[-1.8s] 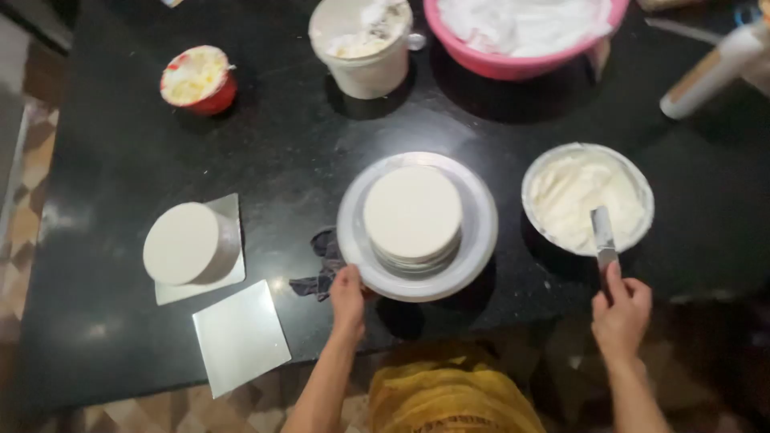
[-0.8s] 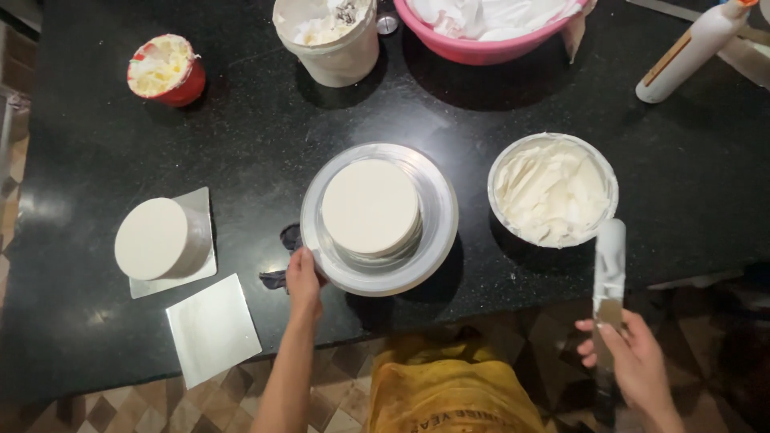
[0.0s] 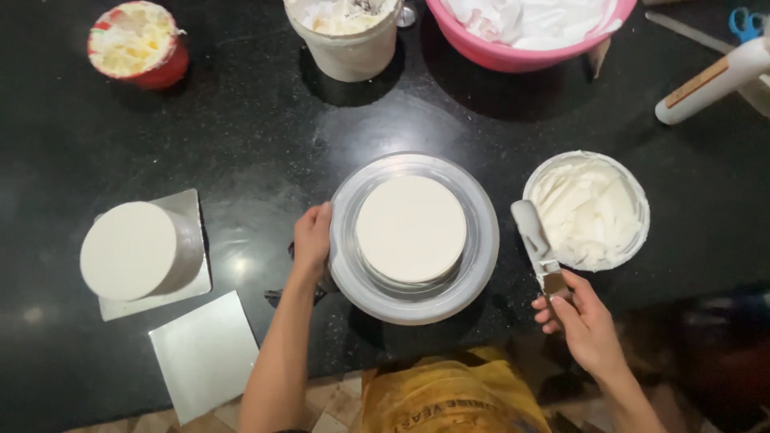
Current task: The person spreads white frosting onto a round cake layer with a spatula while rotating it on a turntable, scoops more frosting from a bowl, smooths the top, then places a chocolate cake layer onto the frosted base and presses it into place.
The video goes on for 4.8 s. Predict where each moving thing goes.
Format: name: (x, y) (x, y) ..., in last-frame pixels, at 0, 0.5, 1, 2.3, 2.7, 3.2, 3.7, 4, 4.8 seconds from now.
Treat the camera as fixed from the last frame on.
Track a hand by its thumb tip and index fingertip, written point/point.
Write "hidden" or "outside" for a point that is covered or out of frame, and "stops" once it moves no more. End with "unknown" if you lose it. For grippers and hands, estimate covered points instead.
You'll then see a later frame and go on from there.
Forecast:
metal icing spatula: (545, 267) (501, 244) (494, 240) (545, 262) (554, 308) (477, 292) (460, 285) (445, 284) (597, 274)
left hand: (327, 206)/(336, 213) (491, 368)/(511, 333) (508, 341)/(526, 293) (406, 281)/(408, 260) (327, 216)/(331, 230) (457, 367)/(482, 332) (439, 367)/(468, 330) (427, 366)/(458, 330) (374, 319)/(386, 308)
right hand: (558, 299)/(554, 276) (516, 269)/(520, 242) (509, 269)/(517, 244) (552, 295)/(555, 272) (545, 344)/(559, 315) (483, 348)/(487, 301) (465, 341)/(469, 296) (451, 340)/(454, 296) (578, 314)/(600, 284)

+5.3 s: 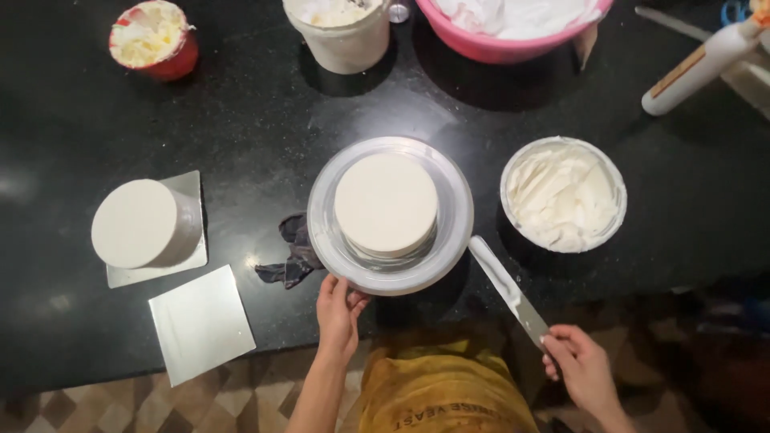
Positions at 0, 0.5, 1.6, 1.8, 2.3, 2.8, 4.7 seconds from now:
metal icing spatula: (521, 307) (465, 258) (451, 261) (455, 261) (455, 275) (435, 297) hidden
white frosted round cake: (386, 206) (392, 204) (401, 213) (401, 208) (380, 223) (365, 228) (128, 336)
square silver cake board: (202, 324) (202, 324) (187, 362) (216, 323) (374, 247) (375, 241) (147, 339)
left hand: (344, 278)/(350, 274) (346, 273)/(334, 257) (178, 407)/(174, 406) (191, 362)/(200, 340) (312, 263)/(344, 242) (298, 257)/(335, 239) (160, 420)/(181, 402)
right hand: (548, 340)/(543, 334) (483, 277)/(495, 273) (461, 274)/(465, 283) (461, 273)/(466, 281) (465, 289)/(471, 298) (453, 311)/(453, 318) (542, 222)/(532, 210)

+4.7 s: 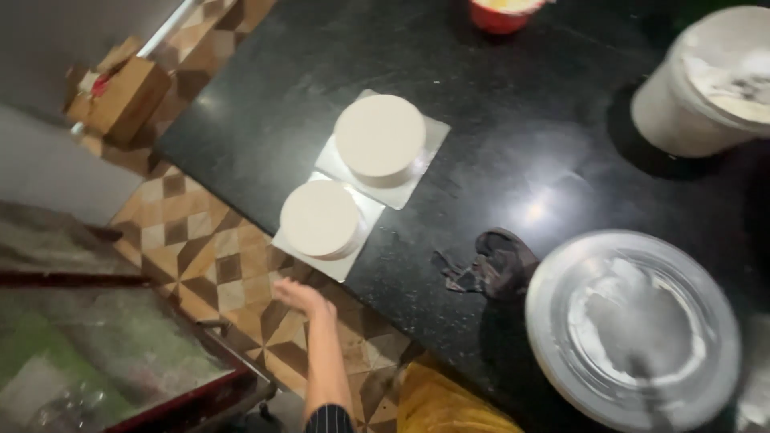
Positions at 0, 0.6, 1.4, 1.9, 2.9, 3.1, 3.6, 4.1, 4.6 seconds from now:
metal icing spatula: hidden (719, 414) (674, 385) (493, 289) (493, 288) (463, 335) outside (613, 401) (631, 364)
square silver cake board with frosting smears: hidden hidden hidden hidden (405, 327) (350, 373) (401, 401) (565, 349) (537, 167)
golden round sponge cake: hidden hidden hidden hidden (424, 330) (373, 375) (396, 367) (551, 329) (623, 288)
left hand: (279, 279)/(293, 274) (535, 345)/(552, 351) (506, 404)/(517, 394) (371, 365)/(381, 361) (389, 349)/(396, 349) (328, 390)/(335, 389) (330, 398)/(340, 389) (466, 308)/(479, 310) (471, 180)/(482, 174)
right hand: (738, 432)/(735, 412) outside outside/(687, 420) (487, 334)/(499, 310) (488, 324)/(497, 306) (474, 368)/(479, 357) outside outside/(640, 431) (633, 379)/(630, 376)

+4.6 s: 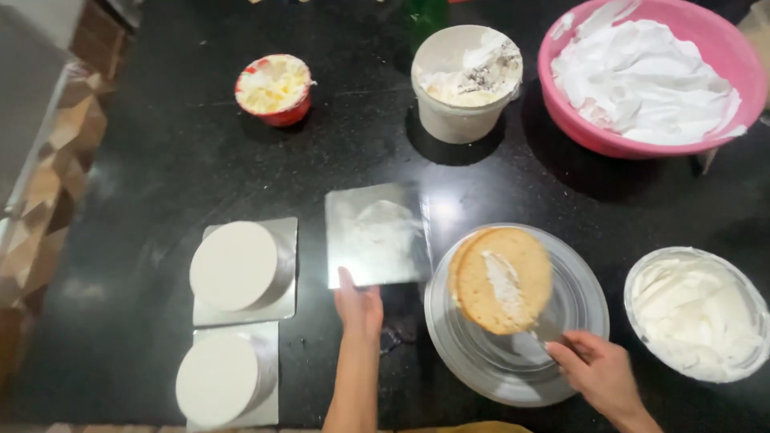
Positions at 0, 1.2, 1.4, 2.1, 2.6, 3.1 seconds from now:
metal icing spatula: (544, 337) (570, 376) (617, 426) (623, 389) (596, 353) hidden
round metal cake turntable: (517, 314) (517, 314) (517, 314) (509, 302) (494, 299) (514, 307)
square silver cake board with frosting smears: (378, 235) (401, 222) stops
golden round sponge cake: (502, 279) (522, 294) (524, 293) (495, 288) (488, 284) (507, 290)
left hand: (342, 268)/(349, 255) (523, 336)/(513, 291) (472, 280)/(429, 242) (523, 416)/(526, 399) (453, 371)/(463, 372) (493, 286)/(473, 256)
right hand: (551, 350)/(550, 346) (589, 404)/(604, 395) outside outside/(640, 421) (596, 361)/(605, 339) (539, 272)/(531, 242)

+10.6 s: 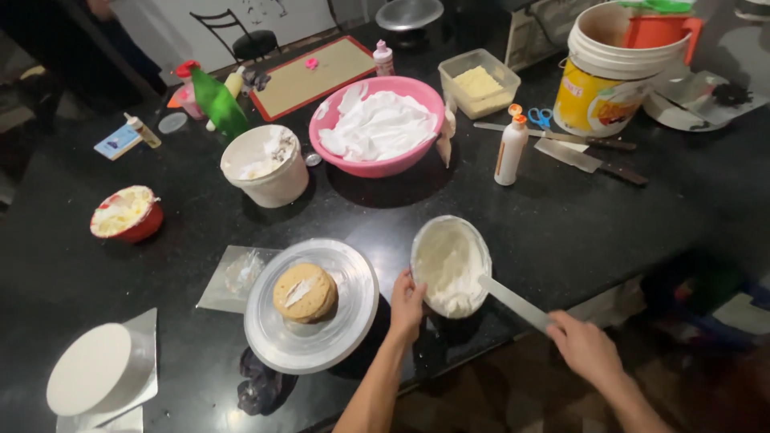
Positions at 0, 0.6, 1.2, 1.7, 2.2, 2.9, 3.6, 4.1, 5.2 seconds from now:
metal icing spatula: (523, 308) (434, 295) (489, 262) (462, 266) (468, 343) (367, 264) (338, 266) (339, 291) (342, 275)
round metal cake turntable: (312, 306) (312, 306) (312, 306) (312, 306) (312, 306) (310, 298) (303, 293) stops
white bowl of cream frosting: (451, 267) (453, 270) (455, 290) (446, 292) (446, 284) (430, 255) stops
left hand: (423, 286)/(419, 290) (417, 300)/(419, 303) (420, 306)/(417, 316) (411, 313)/(407, 325) (420, 312)/(420, 318) (376, 365)/(382, 349) (302, 367)/(312, 373) (321, 374)/(332, 380) (314, 375)/(319, 385)
right hand: (550, 329)/(552, 320) (455, 311)/(443, 303) (518, 266)/(497, 257) (500, 272)/(480, 267) (484, 353)/(475, 341) (392, 296)/(383, 271) (358, 288)/(350, 269) (358, 310)/(351, 291) (361, 294)/(354, 276)

